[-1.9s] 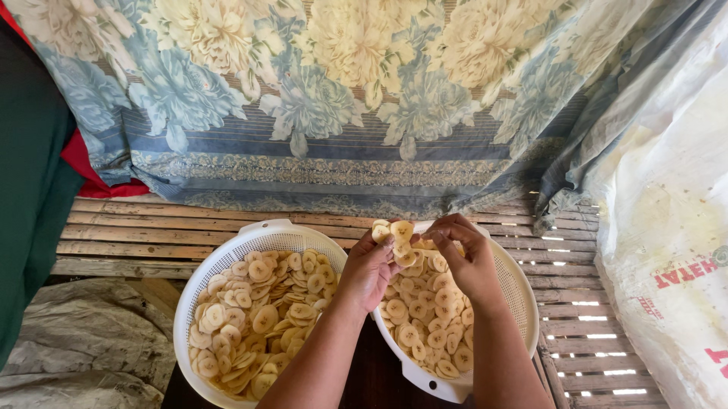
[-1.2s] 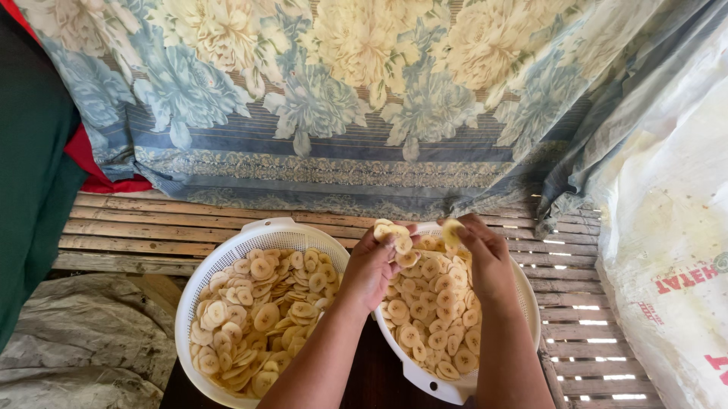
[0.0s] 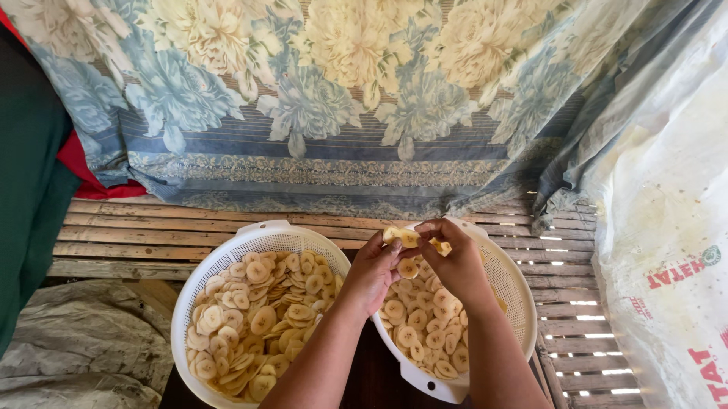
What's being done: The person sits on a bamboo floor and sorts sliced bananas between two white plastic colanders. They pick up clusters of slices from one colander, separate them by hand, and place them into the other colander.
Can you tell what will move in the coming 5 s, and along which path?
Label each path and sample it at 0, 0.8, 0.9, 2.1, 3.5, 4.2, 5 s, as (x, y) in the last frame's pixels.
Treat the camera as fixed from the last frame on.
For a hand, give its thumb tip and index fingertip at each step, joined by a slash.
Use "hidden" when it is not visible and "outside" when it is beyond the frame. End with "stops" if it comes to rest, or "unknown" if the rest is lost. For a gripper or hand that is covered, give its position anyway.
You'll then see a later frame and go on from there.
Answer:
cluster of banana slices: hidden hidden hidden hidden hidden (310, 299) (406, 278)
left hand: (396, 240)/(405, 238) (396, 240)/(408, 246) (389, 238)/(403, 240) (368, 227)/(374, 216) (293, 331)/(333, 324) (309, 300)/(319, 295) (409, 266)/(415, 266)
right hand: (421, 242)/(420, 231) (419, 244)/(416, 234) (439, 232)/(430, 235) (417, 249)/(420, 240) (442, 230)/(440, 224) (439, 230)/(437, 224) (410, 254)/(404, 249)

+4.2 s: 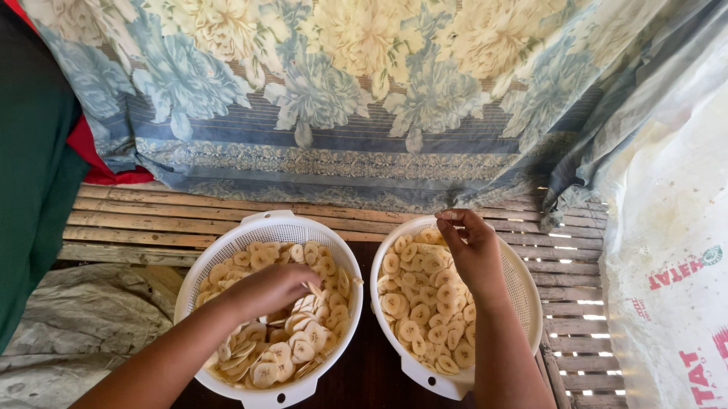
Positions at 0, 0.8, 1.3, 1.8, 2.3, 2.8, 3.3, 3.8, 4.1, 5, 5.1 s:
cluster of banana slices: (309, 291) (405, 271) (414, 258) (413, 259) (393, 237) (393, 238) (399, 242) (393, 256) (395, 257) (397, 247) (400, 247)
left hand: (308, 292)/(319, 287) (408, 260)/(415, 260) (410, 253)/(419, 256) (410, 251)/(421, 255) (384, 229)/(397, 233) (389, 233)/(403, 237) (397, 239)/(407, 244) (404, 244)/(409, 246) (387, 235)/(410, 238) (388, 247)/(389, 212) (388, 244)/(390, 212)
right hand: (440, 223)/(438, 217) (409, 247)/(403, 242) (434, 239)/(427, 230) (432, 236)/(427, 227) (428, 238)/(428, 229) (447, 237)/(448, 236) (436, 238)/(430, 226) (436, 249)/(432, 237) (444, 237)/(440, 236) (402, 257)/(404, 242) (408, 250)/(408, 240)

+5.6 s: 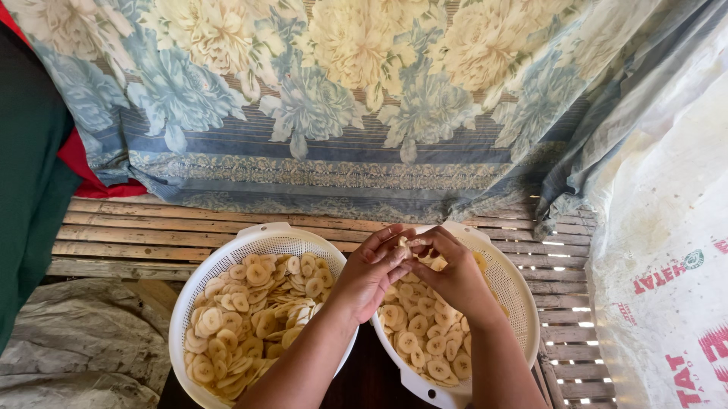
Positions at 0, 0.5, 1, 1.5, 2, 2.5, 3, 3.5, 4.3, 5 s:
cluster of banana slices: hidden hidden hidden hidden hidden hidden hidden hidden (309, 310) (293, 303)
left hand: (399, 250)/(401, 228) (399, 250)/(406, 232) (396, 248)/(398, 232) (396, 251)/(402, 239) (406, 258)/(409, 242) (388, 257)/(386, 219) (401, 253)/(390, 217) (399, 248)/(389, 222) (305, 319)/(308, 297) (306, 299)/(311, 291)
right hand: (409, 268)/(411, 246) (414, 258)/(410, 247) (428, 265)/(424, 254) (423, 255)/(418, 247) (421, 257)/(424, 247) (405, 269)/(407, 248) (410, 251)/(416, 234) (419, 252)/(416, 245) (451, 226)/(450, 218) (438, 235)/(433, 229)

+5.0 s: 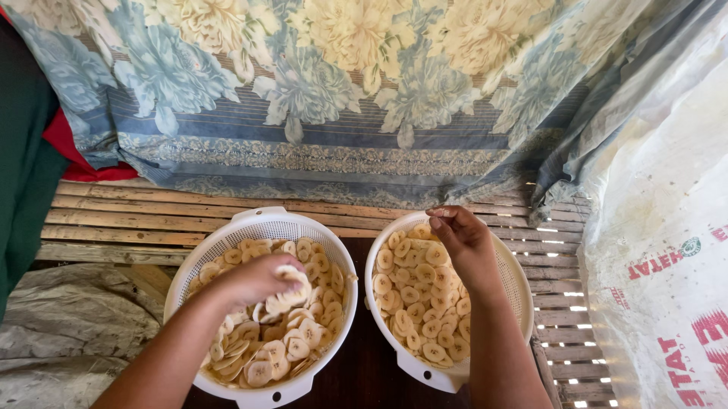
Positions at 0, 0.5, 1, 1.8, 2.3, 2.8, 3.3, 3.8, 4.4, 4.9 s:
cluster of banana slices: (288, 291) (362, 247) (390, 245) (398, 249) (393, 244) stops
left hand: (301, 287)/(306, 279) (359, 235)/(359, 229) (383, 234)/(385, 227) (386, 234)/(391, 229) (388, 252)/(386, 218) (392, 246)/(391, 231) (387, 244)/(388, 230) (383, 242)/(384, 230) (381, 241)/(385, 225) (382, 236)/(388, 226)
right hand: (434, 223)/(429, 216) (389, 261)/(384, 240) (445, 221)/(433, 231) (424, 236)/(417, 229) (440, 238)/(426, 234) (402, 250)/(398, 231) (436, 233)/(425, 225) (431, 235)/(421, 234) (405, 240)/(403, 229) (397, 247)/(397, 229)

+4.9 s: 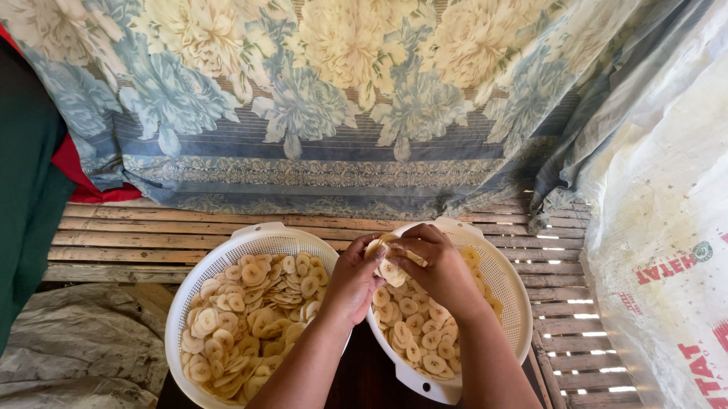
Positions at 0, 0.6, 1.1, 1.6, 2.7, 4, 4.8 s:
cluster of banana slices: (389, 260) (387, 259) (391, 261) (379, 242) (379, 250) (390, 264) (385, 250)
left hand: (381, 248)/(386, 238) (380, 247)/(386, 240) (380, 254)/(385, 237) (373, 257)/(370, 221) (382, 251)/(374, 225) (390, 256)/(391, 247) (370, 250)/(374, 227)
right hand: (395, 260)/(395, 241) (408, 257)/(410, 237) (423, 236)/(417, 230) (391, 270)/(391, 247) (417, 247)/(409, 240) (414, 252)/(411, 238) (390, 276)/(390, 247)

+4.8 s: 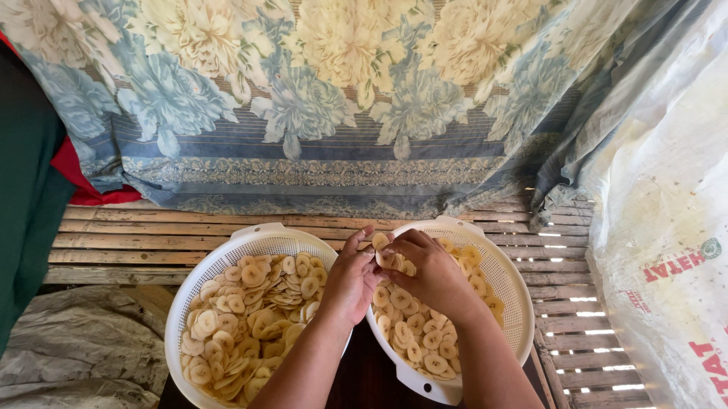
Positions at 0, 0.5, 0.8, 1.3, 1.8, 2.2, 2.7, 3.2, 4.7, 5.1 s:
cluster of banana slices: (383, 251) (389, 254) (392, 258) (398, 264) (386, 250) (395, 252) (388, 248) (391, 243) hidden hidden
cluster of banana slices: hidden hidden hidden hidden hidden hidden hidden hidden (296, 323) (340, 253)
left hand: (368, 250)/(372, 228) (381, 251)/(378, 227) (385, 253)/(383, 229) (389, 263)/(389, 229) (381, 256)/(368, 216) (388, 263)/(374, 214) (386, 252)/(383, 229) (391, 252)/(396, 241) (285, 341)/(290, 331) (341, 257)/(345, 242)
right hand: (388, 277)/(388, 247) (394, 257)/(394, 244) (409, 249)/(404, 238) (408, 251)/(404, 242) (394, 266)/(391, 242) (413, 245)/(408, 243) (398, 259)/(396, 247) (400, 257)/(394, 246) (425, 241)/(418, 247) (399, 260)/(391, 249)

